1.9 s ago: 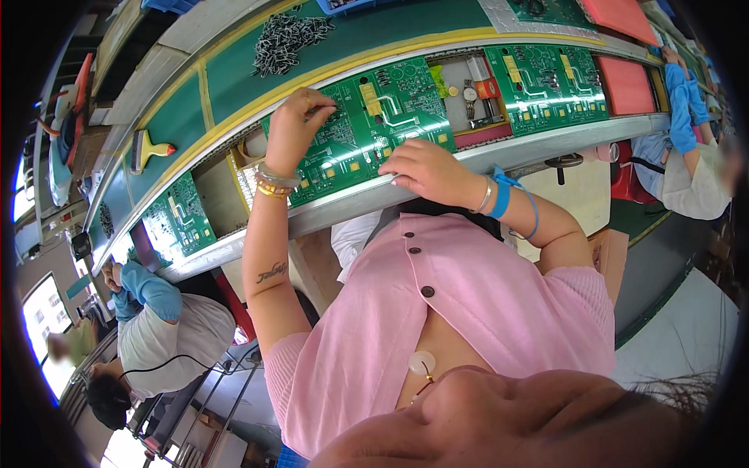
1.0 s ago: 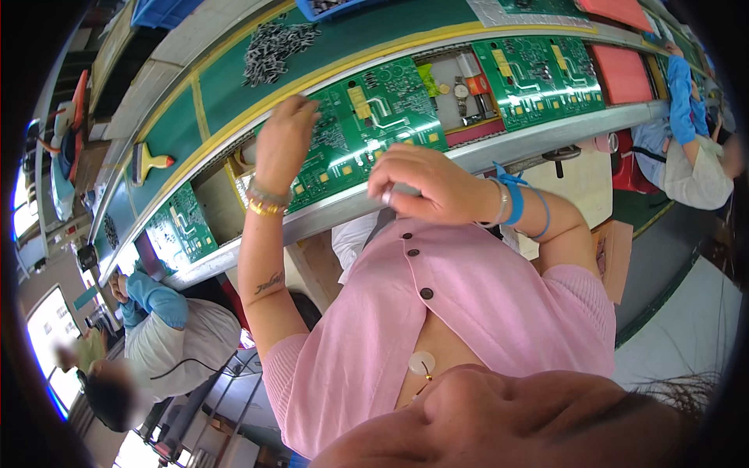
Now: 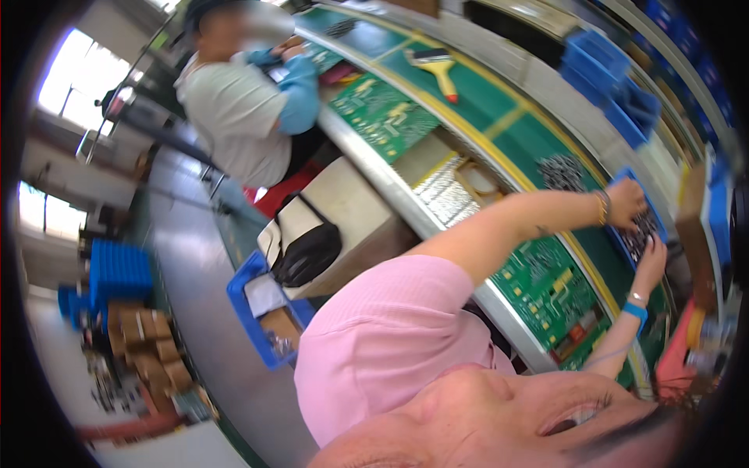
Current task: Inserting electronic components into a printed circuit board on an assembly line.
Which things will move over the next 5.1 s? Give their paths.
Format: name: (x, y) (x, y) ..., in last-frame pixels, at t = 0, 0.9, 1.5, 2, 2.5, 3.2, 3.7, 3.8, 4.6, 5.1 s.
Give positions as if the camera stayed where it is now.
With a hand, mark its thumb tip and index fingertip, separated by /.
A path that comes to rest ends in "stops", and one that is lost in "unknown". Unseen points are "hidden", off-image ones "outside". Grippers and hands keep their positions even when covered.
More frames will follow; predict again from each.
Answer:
handful of small black capacitors: hidden (619, 198) (532, 272) (524, 289) (527, 301) (529, 300) (530, 306) (530, 308) (521, 303) (524, 300)
left hand: (635, 233)/(640, 208) (630, 191)/(631, 198) (547, 265)/(551, 276) (543, 285)/(544, 298) (544, 300)/(547, 309) (544, 291)/(546, 298) (542, 297)/(544, 302) (543, 300)/(545, 304) (540, 291)/(544, 302) (543, 282)/(534, 302)
right hand: (652, 239)/(656, 235) (620, 276)/(622, 266) (573, 323)/(578, 320) (568, 321)/(574, 319) (551, 311)/(558, 305) (575, 314)/(579, 310) (557, 313)/(562, 307) (549, 314)/(552, 310) (576, 316)/(580, 312) (575, 315)/(578, 308)

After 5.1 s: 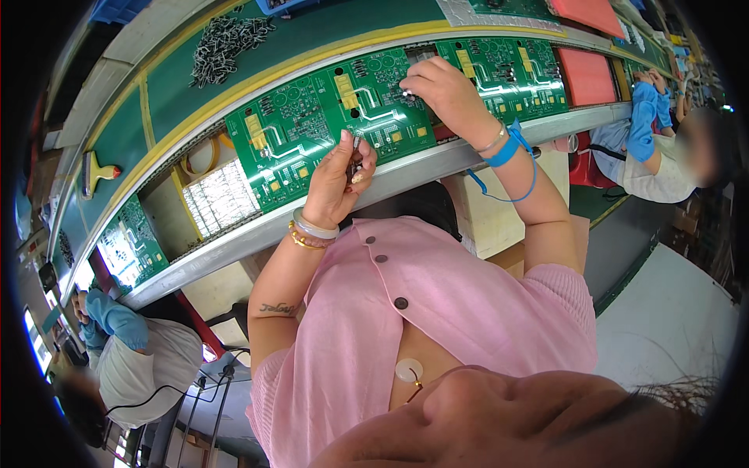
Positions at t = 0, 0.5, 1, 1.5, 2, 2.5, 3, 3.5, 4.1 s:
handful of small black capacitors: (353, 166) (319, 187) (307, 193) (316, 186) (317, 187) (318, 189) (321, 191) (324, 188) hidden
left hand: (343, 131)/(364, 151) (313, 164)/(328, 155) (289, 179)/(312, 160) (304, 170)/(312, 142) (316, 171)/(320, 148) (305, 166)/(325, 150) (310, 166)/(328, 161) (307, 167)/(324, 161) (236, 195)/(253, 191)
right hand: (417, 96)/(410, 89) (337, 132)/(335, 122) (330, 128)/(325, 122) (323, 177)/(313, 164) (333, 124)/(331, 115) (329, 123)/(325, 116) (327, 165)/(319, 154) (331, 119)/(327, 110) (315, 158)/(288, 152)

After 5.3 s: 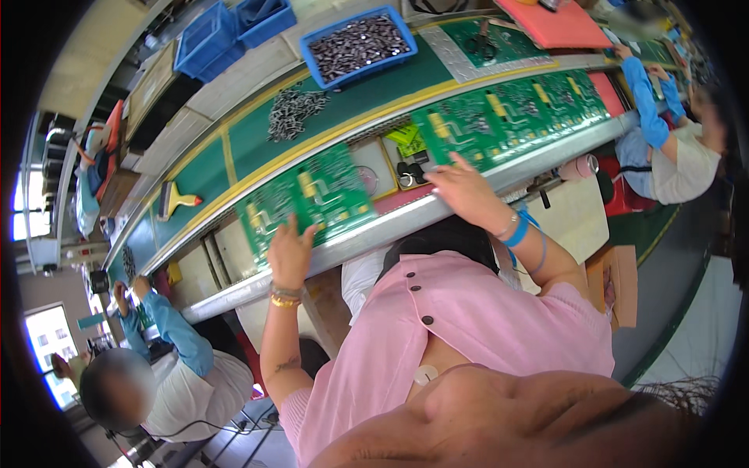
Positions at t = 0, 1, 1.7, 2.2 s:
green printed circuit board: (480, 124) (503, 110) stops
green printed circuit board: (307, 205) (342, 189) stops
left hand: (313, 227)/(294, 216) (274, 143)/(275, 134) (324, 103)/(320, 89) (321, 116)/(305, 93)
right hand: (438, 192)/(431, 177) (341, 101)/(349, 101) (345, 101)/(347, 100) (358, 55)/(360, 49)

